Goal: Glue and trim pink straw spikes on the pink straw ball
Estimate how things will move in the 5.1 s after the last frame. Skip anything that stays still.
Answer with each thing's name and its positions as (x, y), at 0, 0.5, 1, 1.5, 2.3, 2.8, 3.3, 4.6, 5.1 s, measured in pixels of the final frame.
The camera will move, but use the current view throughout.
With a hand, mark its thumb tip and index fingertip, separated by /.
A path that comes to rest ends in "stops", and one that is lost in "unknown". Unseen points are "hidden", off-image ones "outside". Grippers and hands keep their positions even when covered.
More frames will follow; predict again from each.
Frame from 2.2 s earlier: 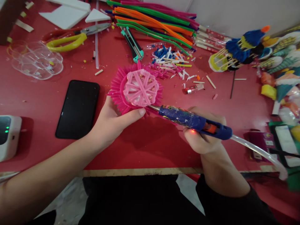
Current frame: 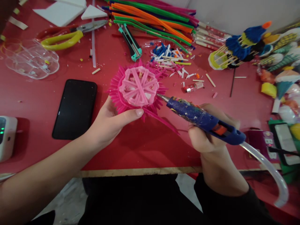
pink spiky straw ball: (137, 89) (139, 90) (135, 87) (130, 84) (151, 107) (155, 114) (154, 114) (154, 104) (154, 104)
blue hot glue gun: (203, 121) (203, 120) (213, 100) (175, 110) stops
left hand: (147, 113)/(132, 89) (149, 114)/(135, 94) (144, 109)/(131, 95) (142, 107)/(126, 98) (158, 133)/(148, 103) (156, 140)/(149, 110) (151, 136)/(147, 111) (162, 128)/(148, 104) (161, 133)/(146, 107)
right hand: (191, 125)/(195, 126) (192, 124)/(196, 126) (190, 113)/(192, 101) (177, 119)/(177, 106) (171, 123)/(175, 122) (172, 126)/(178, 122) (175, 120)/(175, 119) (168, 130)/(160, 134) (166, 131)/(160, 134)

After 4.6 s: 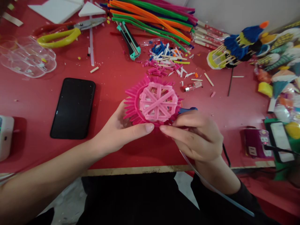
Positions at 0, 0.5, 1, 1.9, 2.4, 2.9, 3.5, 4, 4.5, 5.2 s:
pink spiky straw ball: (153, 103) (153, 103) (149, 101) (153, 100) (150, 102) (147, 98) (138, 92) (130, 85) (130, 86) (138, 93)
blue hot glue gun: (183, 111) (183, 111) (183, 111) (183, 111) (183, 111) (183, 111) (183, 111) (192, 95) (192, 103) (190, 122)
left hand: (160, 127)/(147, 103) (160, 132)/(145, 106) (156, 127)/(142, 104) (159, 130)/(148, 104) (163, 129)/(149, 109) (157, 124)/(139, 100) (146, 115)/(135, 95) (140, 112)/(134, 97) (139, 112)/(125, 84) (146, 119)/(131, 94)
right hand: (167, 129)/(159, 132) (165, 130)/(159, 133) (168, 120)/(169, 120) (166, 120)/(165, 122) (164, 121)/(161, 123) (162, 123)/(159, 125) (187, 112)/(180, 102) (192, 106)/(190, 95) unknown

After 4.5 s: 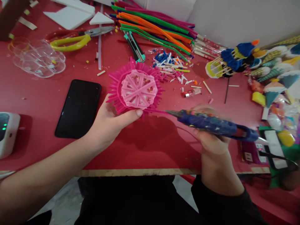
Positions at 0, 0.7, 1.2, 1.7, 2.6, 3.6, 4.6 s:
pink spiky straw ball: (136, 89) (143, 96) (144, 97) (143, 95) (144, 95) (142, 93) (119, 75)
blue hot glue gun: (193, 109) (193, 125) (193, 126) (195, 125) (206, 125) (196, 129) (170, 110)
left hand: (144, 114)/(132, 87) (150, 121)/(136, 97) (149, 122)/(137, 97) (149, 118)/(138, 98) (150, 117)/(141, 101) (149, 114)/(136, 95) (131, 95)/(117, 84)

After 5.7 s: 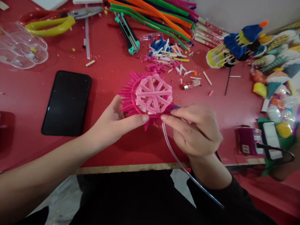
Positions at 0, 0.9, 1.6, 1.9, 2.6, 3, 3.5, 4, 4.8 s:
left hand: (153, 117)/(141, 101) (159, 128)/(155, 103) (163, 132)/(154, 103) (163, 128)/(147, 102) (152, 119)/(144, 102) (152, 119)/(142, 100) (153, 120)/(143, 101) (155, 123)/(147, 106) (156, 121)/(148, 102)
right hand: (170, 119)/(157, 121) (165, 126)/(153, 127) (166, 123)/(156, 127) (162, 121)/(159, 123) (159, 117)/(161, 122) (160, 118)/(159, 120) (162, 116)/(161, 119) (161, 119)/(163, 123) (160, 120)/(159, 125)

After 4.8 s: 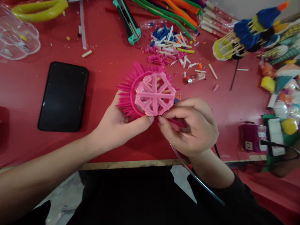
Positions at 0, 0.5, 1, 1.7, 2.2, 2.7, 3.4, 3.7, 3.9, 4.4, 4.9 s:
pink spiky straw ball: (148, 92) (146, 91) (150, 88) (145, 88) (145, 91) (141, 95) (139, 99) (138, 98) (135, 94) (140, 90) (141, 90)
left hand: (158, 116)/(149, 96) (157, 117)/(149, 91) (144, 99)/(137, 94) (143, 116)/(129, 77) (142, 98)/(133, 84) (132, 91)/(116, 108) (147, 117)/(147, 112) (144, 116)/(149, 111) (139, 116)/(142, 104) (144, 114)/(148, 101) (143, 112)/(152, 106)
right hand: (161, 115)/(161, 121) (160, 114)/(161, 118) (167, 110)/(167, 114) (167, 109)/(163, 114) (166, 110)/(164, 113) (159, 108)/(157, 110) (157, 106)/(154, 108) (156, 107)/(153, 109) (154, 107)/(153, 109) (155, 108)/(149, 110) (154, 106)/(152, 108)

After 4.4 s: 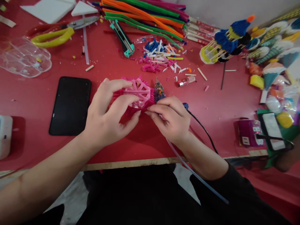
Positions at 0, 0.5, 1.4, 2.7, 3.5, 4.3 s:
pink spiky straw ball: (136, 95) (136, 95) (137, 95) (124, 103) (120, 87) (115, 92)
blue hot glue gun: (160, 94) (160, 94) (169, 106) hidden (197, 97) (197, 97)
red and yellow scissors: (64, 31) (64, 31) (64, 31) (65, 33) (170, 136) (180, 141)
left hand: (141, 116)/(143, 104) (140, 114)/(147, 108) (134, 108)/(139, 104) (129, 114)/(134, 106) (121, 102)/(124, 96) (120, 106)/(123, 98)
right hand: (150, 110)/(145, 111) (149, 108)/(147, 110) (186, 107)/(176, 105) (32, 36)/(27, 39) (184, 154)/(176, 158) (172, 146)/(185, 149)

